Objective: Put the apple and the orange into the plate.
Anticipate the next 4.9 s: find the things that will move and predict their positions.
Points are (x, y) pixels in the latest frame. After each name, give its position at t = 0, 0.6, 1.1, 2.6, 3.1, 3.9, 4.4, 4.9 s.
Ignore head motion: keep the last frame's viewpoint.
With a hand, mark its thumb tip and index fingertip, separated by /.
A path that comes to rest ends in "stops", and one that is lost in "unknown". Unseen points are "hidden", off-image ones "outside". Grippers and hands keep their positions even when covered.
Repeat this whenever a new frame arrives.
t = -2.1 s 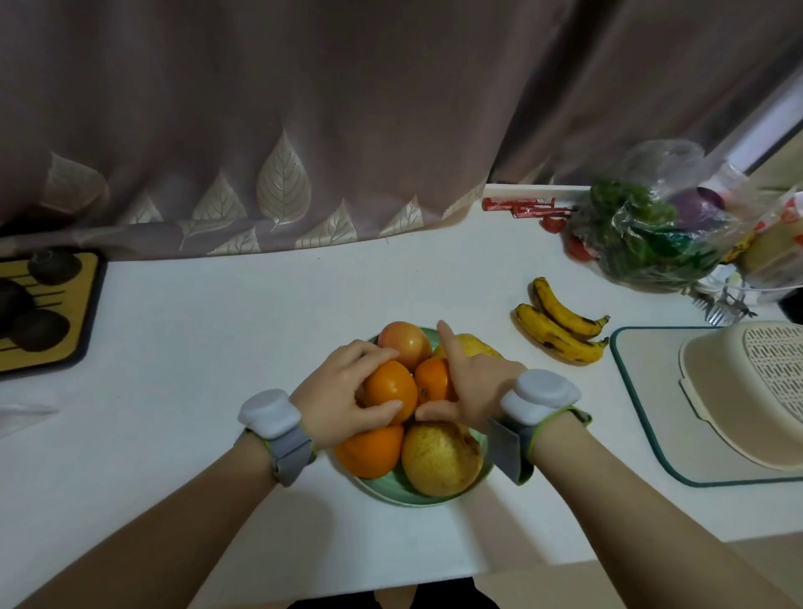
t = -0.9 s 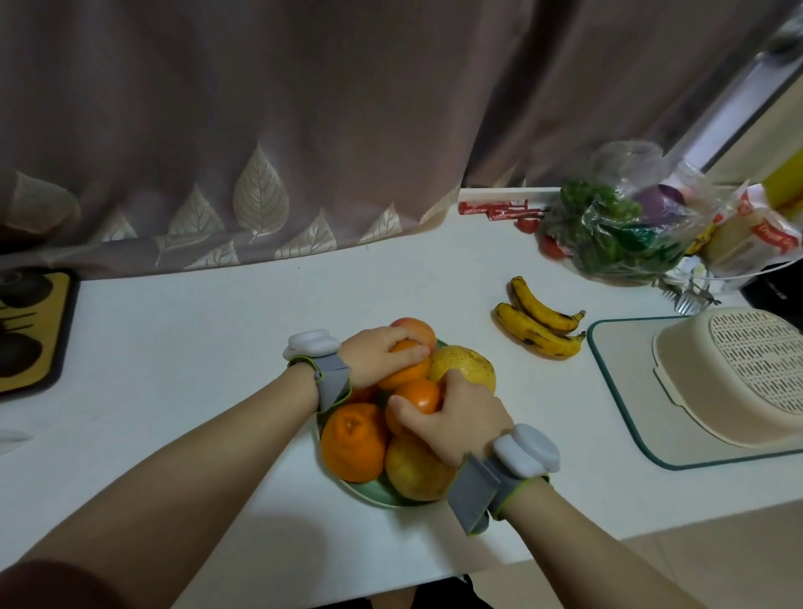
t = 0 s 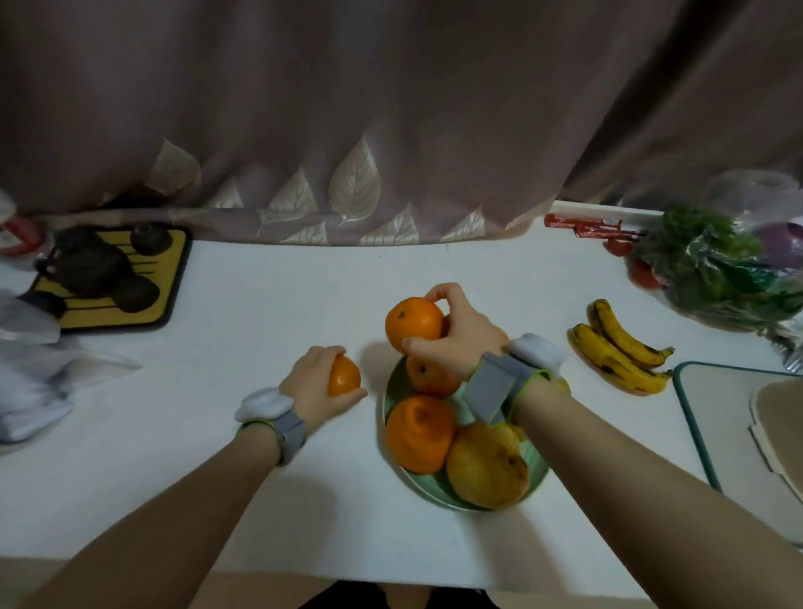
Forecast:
small glossy orange: (339, 375) (361, 387) stops
small deep-orange mandarin: (415, 325) (392, 328) stops
pale red-yellow apple: (433, 372) (433, 372) (436, 371) (434, 378) (420, 392) stops
reddish apple: (487, 350) (487, 350) (487, 350) (464, 343) (464, 355) (453, 354) stops
speckled yellow pear: (540, 402) (540, 402) (540, 402) (540, 402) (534, 384) (523, 378) (514, 382) (528, 378)
left hand: (367, 391)/(345, 346) (387, 409)/(392, 373) (443, 465)/(424, 390) (450, 391)/(431, 341) (478, 373)/(460, 329) (464, 371)/(443, 311) (460, 371)/(458, 311) (506, 379)/(518, 338)
right hand: (401, 338)/(420, 298) (390, 342)/(398, 310) (451, 402)/(421, 340) (467, 361)/(465, 315) (517, 342)/(507, 332) (523, 412)/(500, 316) (536, 411)/(481, 344) (547, 405)/(549, 388)

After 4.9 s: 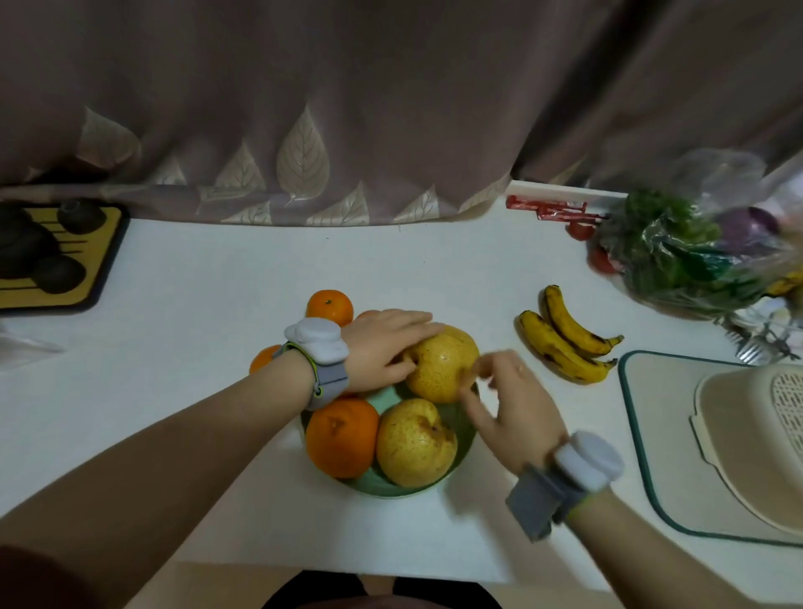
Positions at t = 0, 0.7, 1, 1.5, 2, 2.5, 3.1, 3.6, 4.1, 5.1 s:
small glossy orange: (270, 364) (270, 364) (270, 364) (270, 364) (258, 382) (266, 362) (365, 360) (370, 352) (369, 355) (382, 379)
small deep-orange mandarin: (329, 310) (329, 310) (329, 310) (329, 310) (316, 320) (326, 296) (419, 386) (399, 397) (398, 400) (422, 397)
greenish-yellow pear: (415, 443) (418, 447) (414, 446) (409, 461) stops
left hand: (420, 365)/(442, 323) (383, 398)/(429, 366) (380, 378)/(413, 346) (343, 362)/(353, 323) (255, 393)/(290, 347) (287, 389)/(281, 321) (380, 387)/(387, 318) (364, 382)/(403, 333) (372, 358)/(386, 316) (378, 413)/(398, 347)
right hand: (451, 392)/(465, 374) (416, 489)/(421, 403) (400, 470)/(418, 394) (388, 448)/(399, 437) (323, 335)/(300, 295) (313, 326)/(309, 273) (374, 410)/(409, 342) (361, 377)/(411, 351) (352, 406)/(403, 358) (373, 404)/(422, 350)

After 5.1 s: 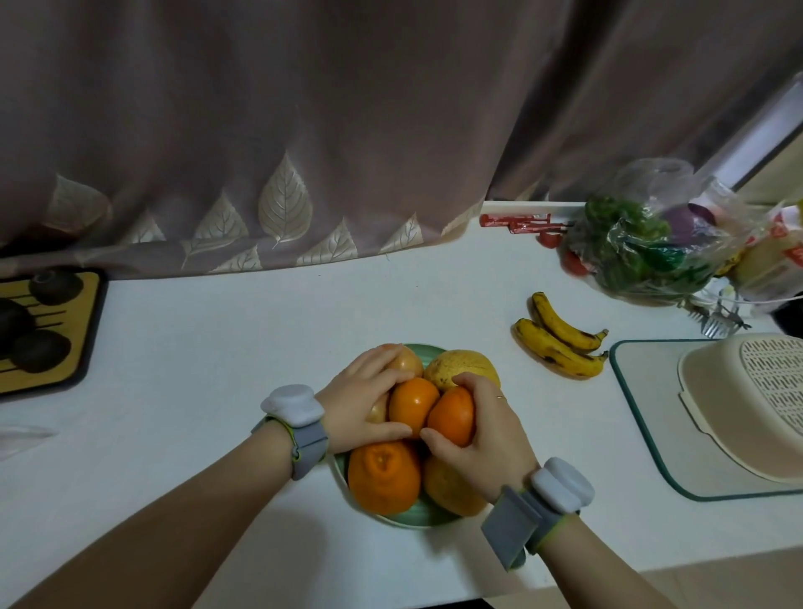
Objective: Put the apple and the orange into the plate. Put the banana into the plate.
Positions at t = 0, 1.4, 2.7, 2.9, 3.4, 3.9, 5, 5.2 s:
small deep-orange mandarin: (454, 417) (385, 382) (394, 374) stops
larger spotted banana: (557, 353) (557, 353) (557, 353) (557, 353) (557, 353) (557, 353) (546, 337) (524, 345)
slender spotted banana: (565, 328) (565, 328) (565, 328) (565, 328) (565, 328) (565, 328) (553, 312) (520, 299)
left hand: (419, 439)/(417, 372) (405, 399)/(402, 349) (382, 344)/(392, 331) (388, 347)/(394, 337) (384, 351)/(388, 339) (408, 337)/(406, 320) (427, 342)/(407, 326) (472, 362)/(456, 328)
right hand: (416, 432)/(446, 371) (358, 415)/(379, 348) (425, 379)/(395, 326) (435, 383)/(386, 335) (435, 386)/(400, 337) (444, 381)/(422, 337) (541, 363)/(536, 339) (528, 373)/(505, 340)

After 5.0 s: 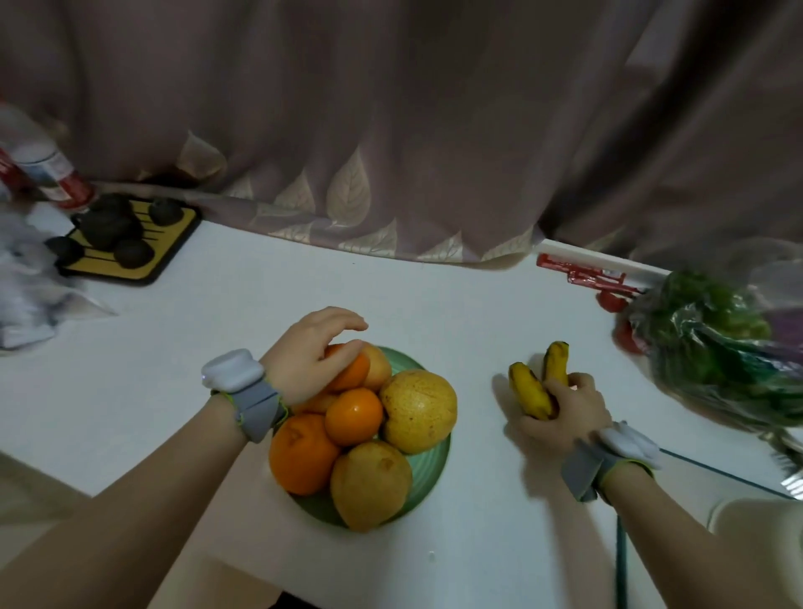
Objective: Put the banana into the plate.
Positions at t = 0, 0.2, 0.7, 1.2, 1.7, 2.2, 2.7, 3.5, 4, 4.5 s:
larger spotted banana: (537, 398) (469, 384) (320, 423) (333, 418) (339, 448) (346, 450) (347, 451) (367, 434) (365, 430) (399, 439)
slender spotted banana: (557, 374) (483, 335) (346, 356) (400, 345) (353, 392) (338, 406) (365, 403) (350, 394) stops
left hand: (361, 340)/(370, 325) (379, 371)/(391, 337) (309, 434)/(306, 402) (305, 420)/(302, 395) (311, 445)/(324, 412) (337, 419)/(319, 317) (350, 415)/(373, 338) (315, 339)/(342, 320) (319, 342)/(353, 342) (304, 364)/(324, 351)
right hand: (518, 422)/(530, 396) (458, 413)/(458, 374) (332, 453)/(330, 389) (413, 383)/(405, 382) (384, 414)/(360, 397) (360, 423)/(332, 387) (353, 487)/(383, 401) (399, 425)/(455, 388) (366, 395)/(429, 359) (431, 455)/(427, 456)

